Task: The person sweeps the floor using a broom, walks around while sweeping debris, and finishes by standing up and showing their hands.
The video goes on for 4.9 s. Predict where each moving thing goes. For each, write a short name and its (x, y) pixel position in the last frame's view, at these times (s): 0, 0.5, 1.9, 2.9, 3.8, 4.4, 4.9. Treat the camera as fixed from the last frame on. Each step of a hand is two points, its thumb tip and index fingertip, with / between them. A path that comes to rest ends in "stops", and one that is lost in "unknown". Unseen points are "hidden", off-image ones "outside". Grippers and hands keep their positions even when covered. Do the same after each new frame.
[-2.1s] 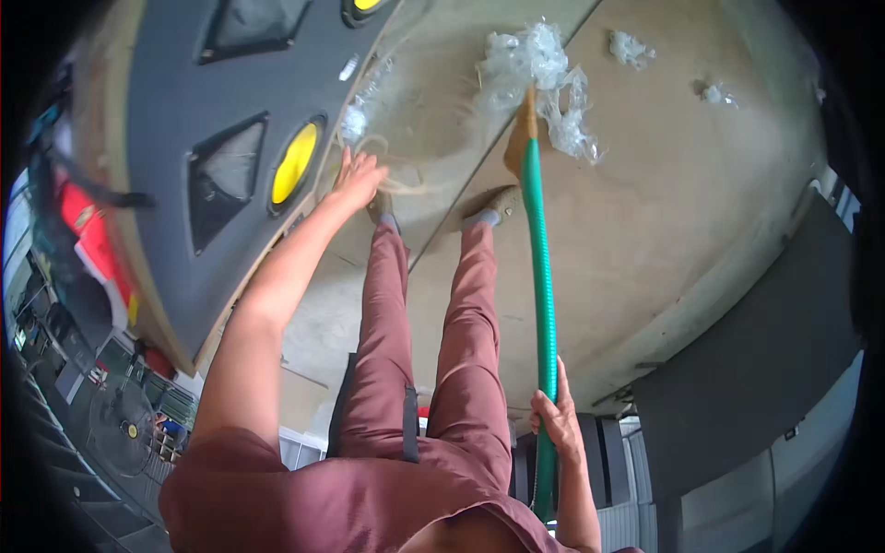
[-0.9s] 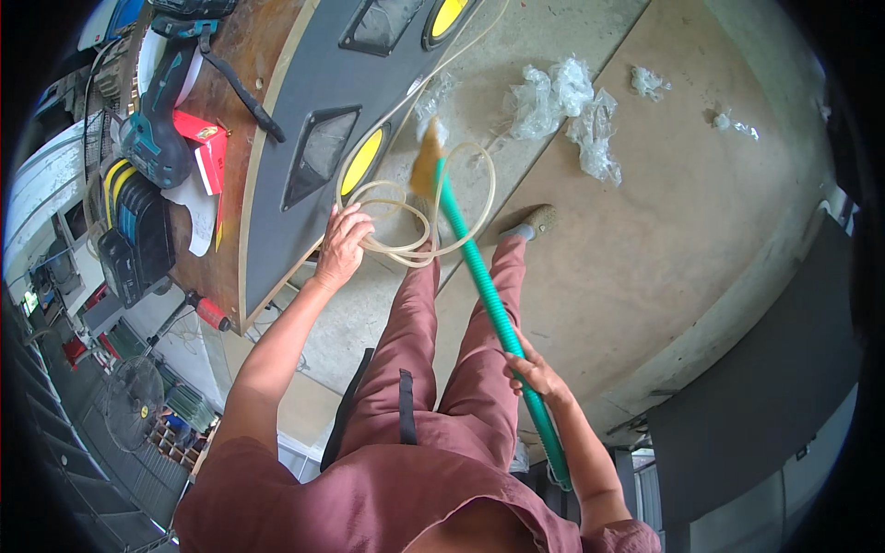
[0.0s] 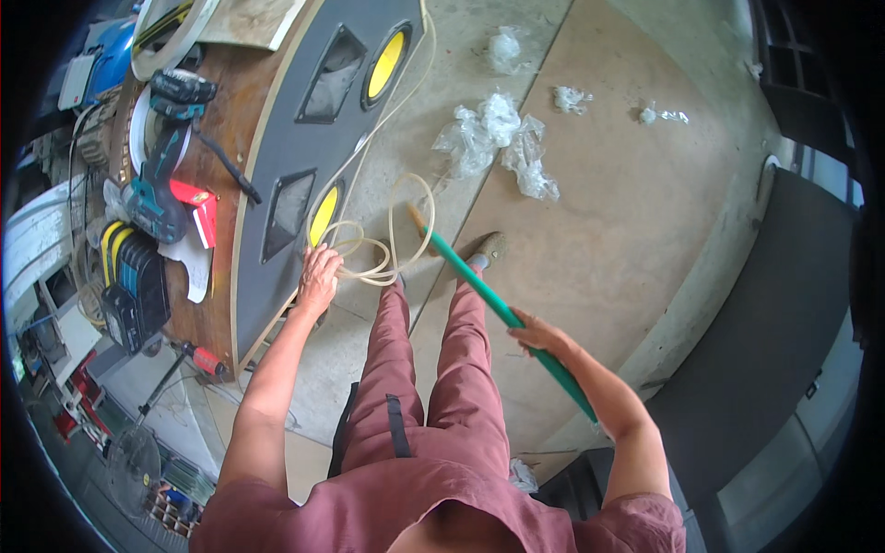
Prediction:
green-handled broom: (495, 303) (604, 201) (646, 301) (708, 59) outside outside (692, 6)
beige coiled air hose: (378, 246) (384, 216) (418, 176) stops
large crumpled clear plastic wrap: (495, 138) (542, 50) (534, 8) (534, 8) (534, 8) (542, 1) outside
twisted clear plastic scrap: (661, 115) (661, 115) (661, 115) outside outside outside hidden
left hand: (331, 273)/(340, 261) (352, 240)/(357, 228) (431, 281)/(424, 273) (436, 70)/(429, 79) (577, 70)/(565, 77) (591, 102)/(578, 113) (577, 85)/(567, 95)
right hand: (511, 333)/(509, 308) (606, 222)/(611, 191) (642, 315)/(634, 317) (701, 68)/(701, 74) (734, 17)/(720, 11) (689, 23)/(673, 16) (742, 41)/(721, 24)

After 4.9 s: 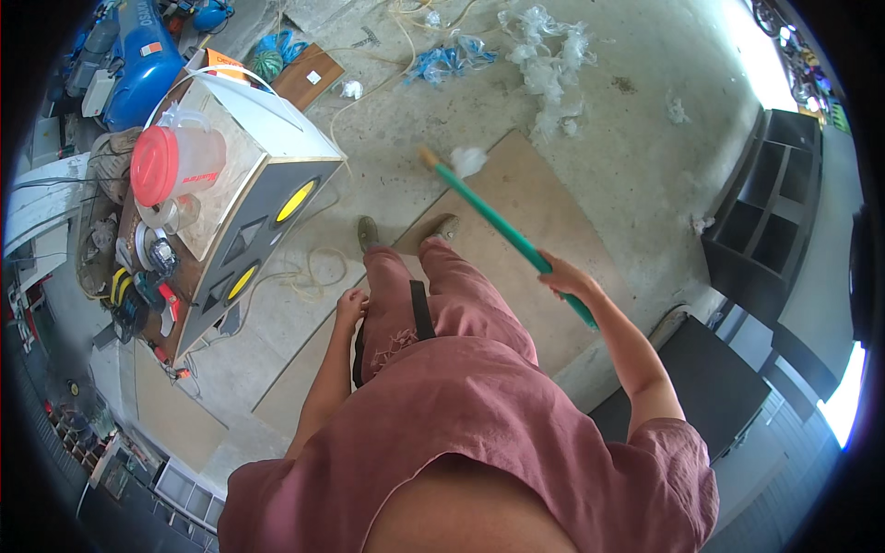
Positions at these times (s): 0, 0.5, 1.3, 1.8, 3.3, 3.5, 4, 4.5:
green-handled broom: (509, 232) (547, 182) (421, 121) (360, 93) (469, 115) (466, 107) (381, 100) (504, 85)
crumpled blue plastic wrap: (451, 59) (451, 59) (451, 59) (451, 59) (451, 59) (451, 59) (451, 59) (472, 49)
left hand: (362, 290)/(363, 289) (341, 250)/(341, 249) (448, 137)/(450, 147) (364, 90)/(372, 110) (501, 126)/(513, 143) (493, 113)/(503, 130) (407, 105)/(407, 115) (451, 102)/(451, 112)
right hand: (544, 275)/(542, 249) (562, 223)/(564, 201) (430, 138)/(428, 141) (368, 105)/(363, 119) (501, 127)/(496, 124) (493, 114)/(485, 117) (403, 111)/(398, 113) (518, 100)/(512, 102)

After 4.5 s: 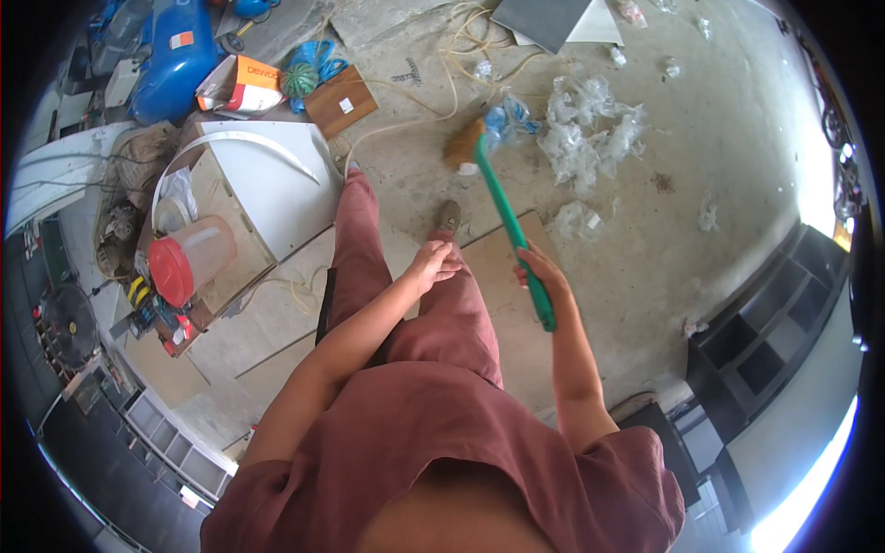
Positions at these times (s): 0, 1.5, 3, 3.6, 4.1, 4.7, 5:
green-handled broom: (512, 224) (536, 165) (571, 194) (531, 136) (524, 114) (531, 162) (467, 106)
crumpled blue plastic wrap: (509, 120) (550, 98) (572, 125) stops
left hand: (449, 243)/(449, 245) (455, 162)/(454, 169) (486, 134)/(482, 139) (478, 126)/(469, 128) (450, 129)/(440, 123) (448, 140)/(440, 131) (437, 145)/(429, 136)
right hand: (517, 251)/(514, 242) (540, 202)/(546, 194) (567, 233)/(570, 224) (538, 172)/(530, 161) (528, 136)/(520, 134) (546, 197)/(533, 188) (468, 125)/(461, 125)

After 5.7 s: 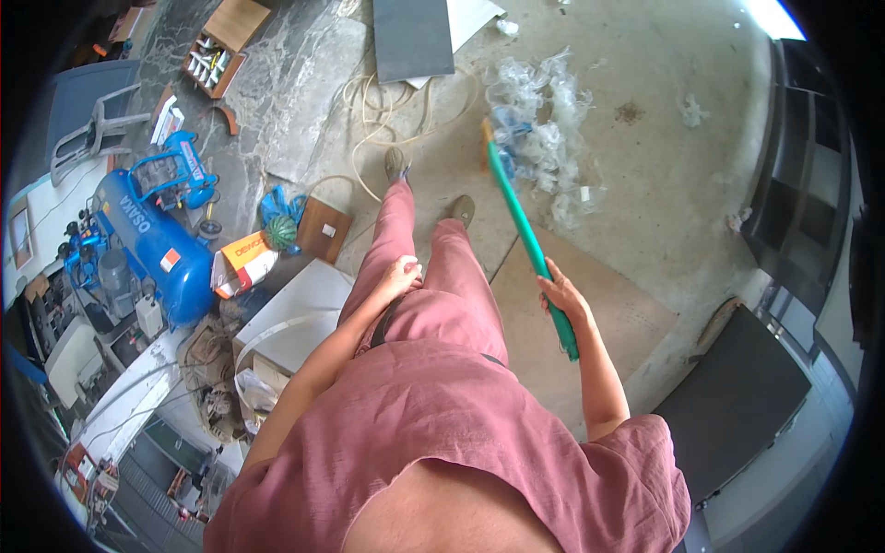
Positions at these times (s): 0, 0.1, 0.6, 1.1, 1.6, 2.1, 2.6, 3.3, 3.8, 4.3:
green-handled broom: (528, 238) (524, 246) (576, 169) (522, 232) (526, 210) (561, 320) (579, 201) (525, 175) (535, 75) (553, 80)
large crumpled clear plastic wrap: (543, 118) (543, 118) (568, 80) (565, 90) (565, 90) (565, 90) (590, 93) (608, 36) (594, 28) outside
crumpled blue plastic wrap: (509, 141) (509, 141) (565, 112) (541, 99) (541, 99) (541, 99) (541, 99) (541, 99) (529, 46) outside
left hand: (420, 267)/(417, 259) (424, 262)/(423, 255) (437, 234)/(436, 232) (529, 250)/(519, 261) (518, 290)/(504, 302) (539, 361)/(528, 361) (568, 215)/(559, 221) (519, 197)/(510, 201) (534, 93)/(524, 98) (556, 119)/(547, 127)
right hand: (541, 278)/(546, 260) (544, 286)/(546, 266) (587, 221)/(592, 212) (531, 283)/(541, 266) (499, 315)/(510, 294) (526, 392)/(533, 377) (566, 236)/(568, 225) (518, 180)/(513, 186) (534, 76)/(531, 80) (551, 121)/(551, 120)

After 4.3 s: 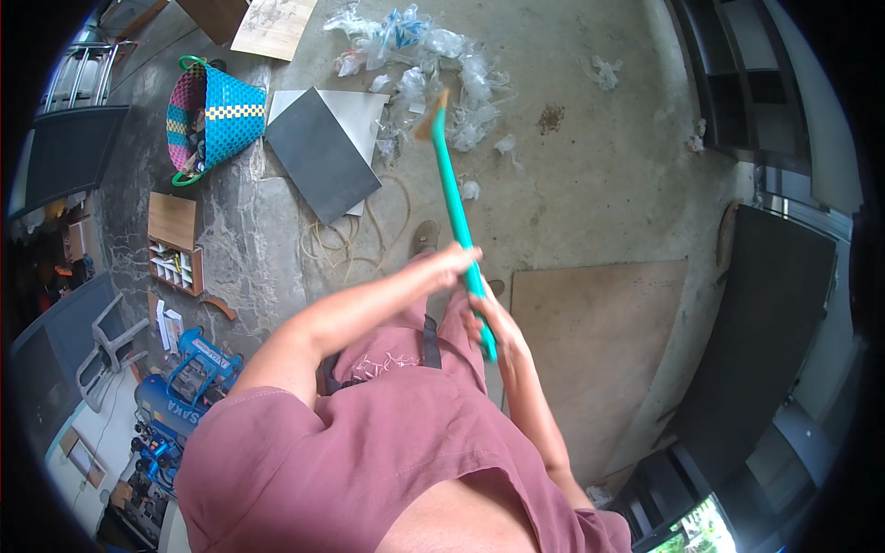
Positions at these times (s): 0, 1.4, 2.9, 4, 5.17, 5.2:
green-handled broom: (459, 224) (503, 200) (514, 166) (494, 73) (552, 67) (544, 63)
large crumpled clear plastic wrap: (445, 69) (436, 60) (436, 60) (419, 31) outside outside
left hand: (481, 250)/(477, 259) (510, 211)/(506, 224) (562, 184)/(564, 189) (522, 78)/(538, 86) (566, 93)/(561, 104) (552, 85)/(549, 97)
right hand: (472, 301)/(475, 276) (498, 224)/(497, 229) (597, 194)/(576, 178) (555, 83)/(536, 71) (565, 92)/(562, 90) (552, 83)/(549, 82)

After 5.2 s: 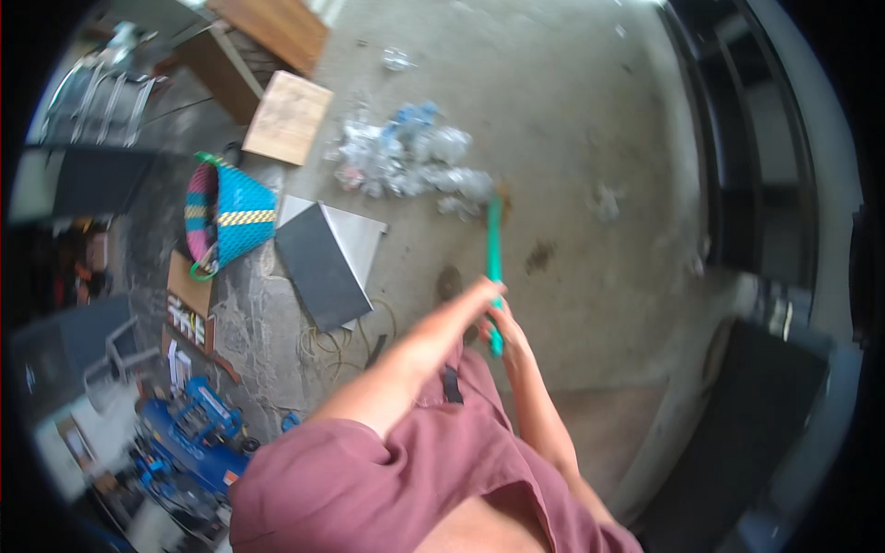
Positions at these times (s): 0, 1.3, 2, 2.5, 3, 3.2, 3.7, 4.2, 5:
green-handled broom: (495, 270) (575, 253) (691, 369) (701, 287) (746, 277) (741, 277) (762, 272) (767, 333) (766, 363)
pinkish crumpled plastic scrap: (692, 253) (692, 253) (692, 253) (692, 253) (698, 255) (689, 230) (656, 218) stops
white crumpled plastic scrap: (702, 233) (702, 233) (702, 233) (702, 233) (702, 233) (702, 233) (703, 200) (666, 163) (666, 163)
left hand: (503, 288)/(500, 298) (504, 300)/(496, 303) (605, 284)/(594, 286) (681, 259)/(674, 263) (724, 229)/(718, 233) (726, 234)/(721, 238) (730, 263)/(725, 265) (754, 301)/(747, 299) (763, 306)/(758, 305)
right hand: (487, 314)/(491, 302) (581, 311)/(581, 291) (677, 367)/(675, 369) (695, 328)/(690, 320) (737, 290)/(735, 290) (738, 306)/(735, 299) (755, 295)/(755, 287) (762, 371)/(758, 360) (764, 395)/(761, 390)

